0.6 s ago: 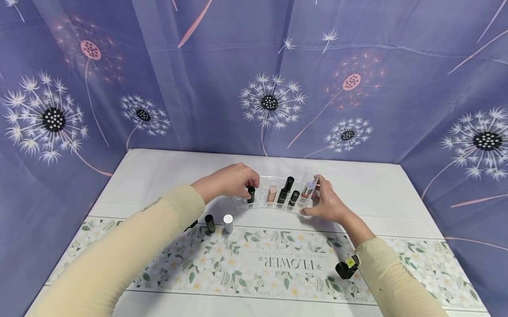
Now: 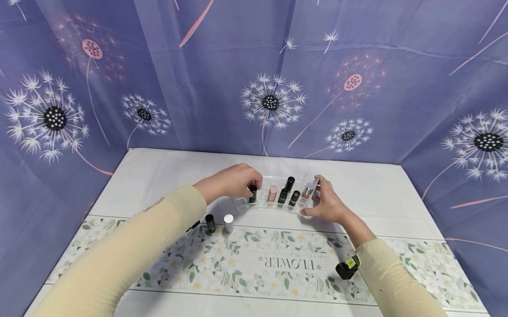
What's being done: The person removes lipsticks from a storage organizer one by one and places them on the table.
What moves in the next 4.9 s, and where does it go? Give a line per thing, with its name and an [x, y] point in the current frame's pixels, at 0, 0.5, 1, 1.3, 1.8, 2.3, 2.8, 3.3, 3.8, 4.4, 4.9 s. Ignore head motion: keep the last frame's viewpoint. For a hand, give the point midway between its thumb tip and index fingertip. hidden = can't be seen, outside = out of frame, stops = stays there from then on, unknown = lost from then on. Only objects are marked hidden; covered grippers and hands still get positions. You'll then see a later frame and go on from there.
dark green lipstick: [252, 195] [252, 193] [252, 194] [251, 199] [250, 212] [250, 223] stops
left hand: [257, 192] [256, 190] [255, 192] [254, 197] [253, 211] [254, 221] [254, 223] [257, 224] [263, 206] [272, 191] [274, 191]

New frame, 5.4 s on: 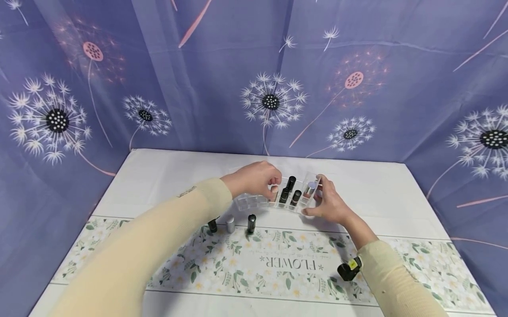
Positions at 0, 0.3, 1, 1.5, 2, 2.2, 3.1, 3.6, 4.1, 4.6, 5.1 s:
pink lipstick: [273, 195] [273, 194] [274, 194] [273, 192] [272, 195] [273, 200] [272, 221] [270, 225] stops
left hand: [274, 190] [274, 191] [275, 189] [275, 186] [275, 188] [275, 194] [275, 218] [273, 221] [274, 226] [273, 224] [279, 220]

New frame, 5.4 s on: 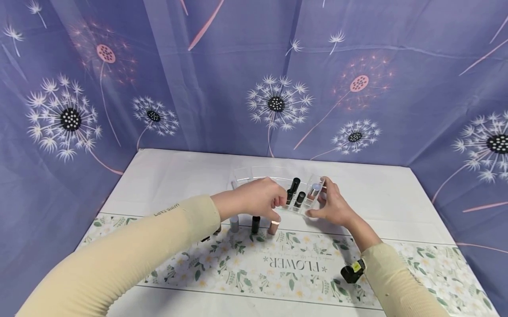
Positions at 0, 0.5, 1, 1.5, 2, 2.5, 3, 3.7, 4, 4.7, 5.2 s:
left hand: [283, 216] [279, 204] [265, 188] [246, 181] [240, 177] [242, 181] stops

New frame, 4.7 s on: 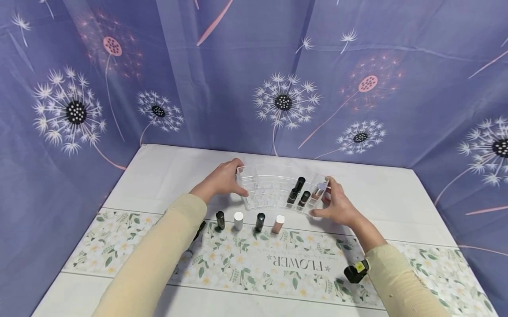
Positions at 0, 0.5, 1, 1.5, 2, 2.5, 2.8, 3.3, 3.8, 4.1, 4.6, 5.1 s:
right hand: [320, 195] [319, 194] [323, 191] [318, 178] [306, 174] [303, 174] [303, 177] [302, 179] [302, 178] [304, 173] [309, 169] [308, 178]

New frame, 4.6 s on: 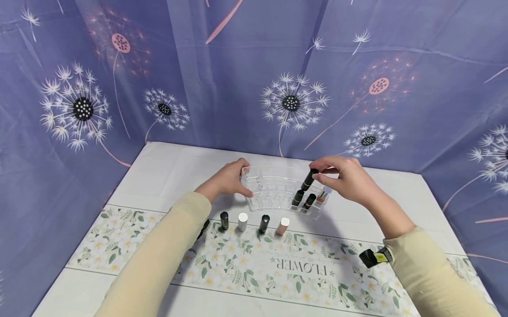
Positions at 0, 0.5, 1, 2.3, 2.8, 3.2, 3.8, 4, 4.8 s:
black lipstick: [310, 179] [309, 188] [309, 204] [301, 226] stops
right hand: [316, 172] [315, 181] [314, 197] [306, 220] [304, 223] [305, 225] [306, 214] [308, 204] [306, 187]

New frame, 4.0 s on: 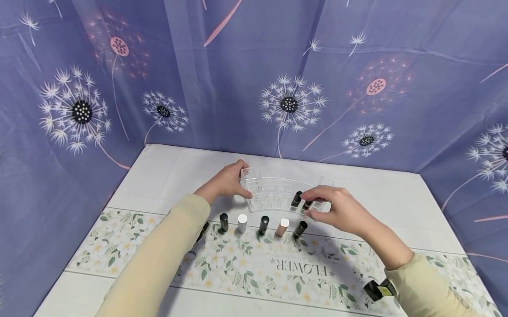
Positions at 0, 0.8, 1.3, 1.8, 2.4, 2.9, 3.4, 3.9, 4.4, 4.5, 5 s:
black lipstick: [297, 199] [297, 199] [297, 199] [297, 199] [297, 199] [298, 196] [300, 194] [308, 198] [317, 206] [319, 209] [321, 219]
right hand: [307, 205] [305, 188] [303, 189] [301, 193] [299, 194] [301, 190] [304, 188] [312, 192] [321, 200] [322, 203] [324, 211]

